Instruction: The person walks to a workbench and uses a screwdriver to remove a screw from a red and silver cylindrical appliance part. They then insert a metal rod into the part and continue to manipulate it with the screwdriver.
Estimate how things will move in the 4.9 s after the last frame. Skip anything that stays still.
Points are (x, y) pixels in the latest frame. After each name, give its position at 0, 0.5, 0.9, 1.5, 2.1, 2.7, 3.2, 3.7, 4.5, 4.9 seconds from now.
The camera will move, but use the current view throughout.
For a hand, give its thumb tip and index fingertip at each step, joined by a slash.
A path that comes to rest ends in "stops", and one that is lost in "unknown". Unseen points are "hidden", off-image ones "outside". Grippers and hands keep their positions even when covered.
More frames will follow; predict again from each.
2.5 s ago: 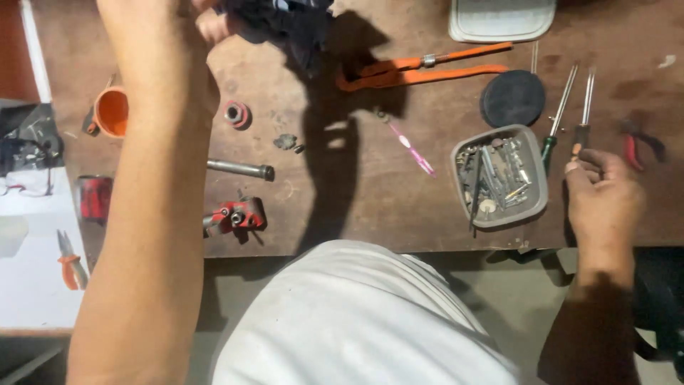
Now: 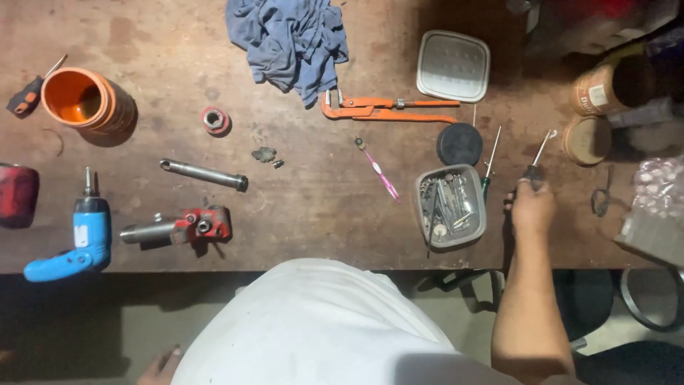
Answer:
black and orange screwdriver: (533, 171) (330, 197) (247, 223) (216, 215) (193, 208) (196, 206) (196, 206) (195, 210) (255, 202) (232, 213)
thin silver metal rod: (195, 220) (195, 220) (195, 220) (197, 211) (198, 205) (163, 194) (112, 176) (64, 226) (95, 213) (98, 216)
right hand: (517, 179)/(519, 183) (342, 200)/(341, 183) (260, 233)/(262, 214) (228, 227)/(240, 211) (205, 215)/(223, 199) (216, 209)/(226, 193) (213, 212)/(226, 193) (212, 221)/(230, 203) (270, 207)/(276, 196) (248, 226)/(259, 211)

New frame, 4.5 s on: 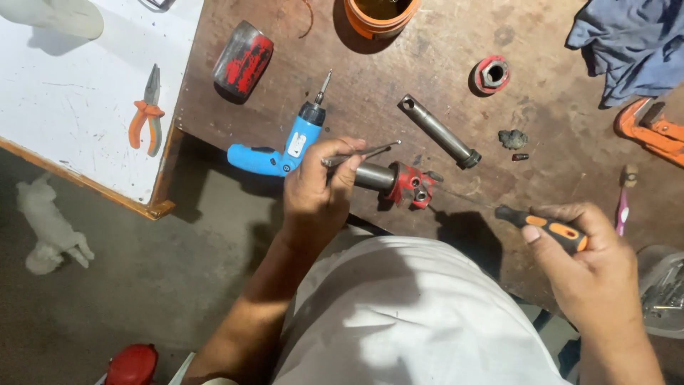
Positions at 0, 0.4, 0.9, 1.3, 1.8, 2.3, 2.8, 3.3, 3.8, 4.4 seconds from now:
black and orange screwdriver: (529, 222) (490, 218) (489, 210) (492, 207) (494, 210) (550, 202) (558, 195) (576, 198) stops
thin silver metal rod: (360, 153) (357, 155) (353, 152) (354, 153) (355, 155) (353, 153) (381, 111) (426, 96) (439, 96) (439, 96)
left hand: (352, 160)/(349, 147) (349, 162)/(345, 150) (343, 158)/(341, 150) (345, 158)/(340, 149) (347, 159)/(343, 149) (342, 158)/(338, 149) (348, 95)/(349, 103) (419, 72)/(411, 85) (314, 186)/(319, 182) (212, 172)/(220, 169)
right hand: (531, 231)/(540, 220) (491, 236)/(505, 222) (488, 222)/(503, 218) (491, 220)/(504, 208) (493, 223)/(508, 211) (550, 213)/(562, 198) (554, 226)/(556, 210) (507, 174)/(531, 174) (481, 192)/(481, 181) (429, 189)/(431, 175)

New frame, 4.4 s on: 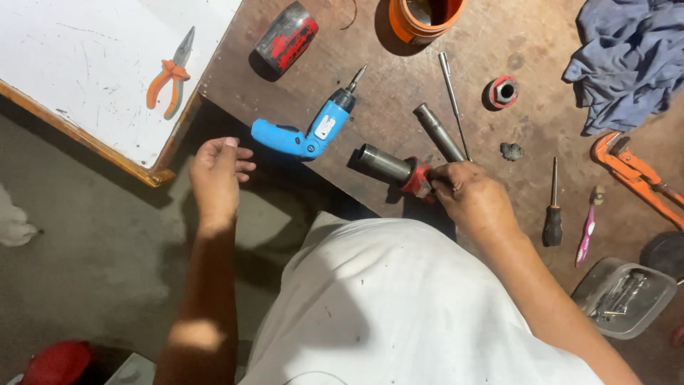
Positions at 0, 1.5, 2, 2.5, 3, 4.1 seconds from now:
left hand: (230, 143)/(237, 143) (207, 127)/(216, 129) (206, 122)/(217, 124) (211, 122)/(222, 122) (212, 124)/(222, 124) (215, 126)/(226, 126)

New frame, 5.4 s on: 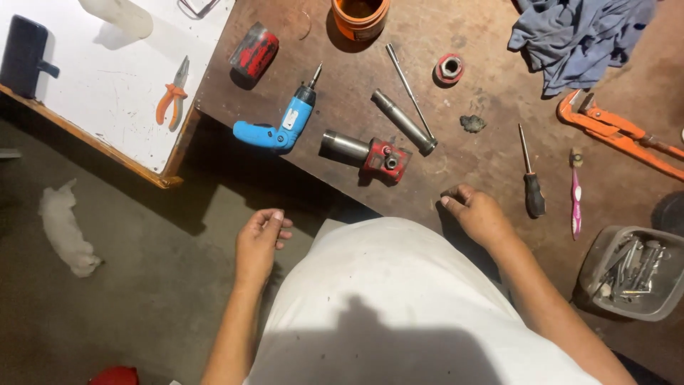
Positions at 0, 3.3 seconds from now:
left hand: (277, 215)/(281, 214) (282, 316)/(283, 316)

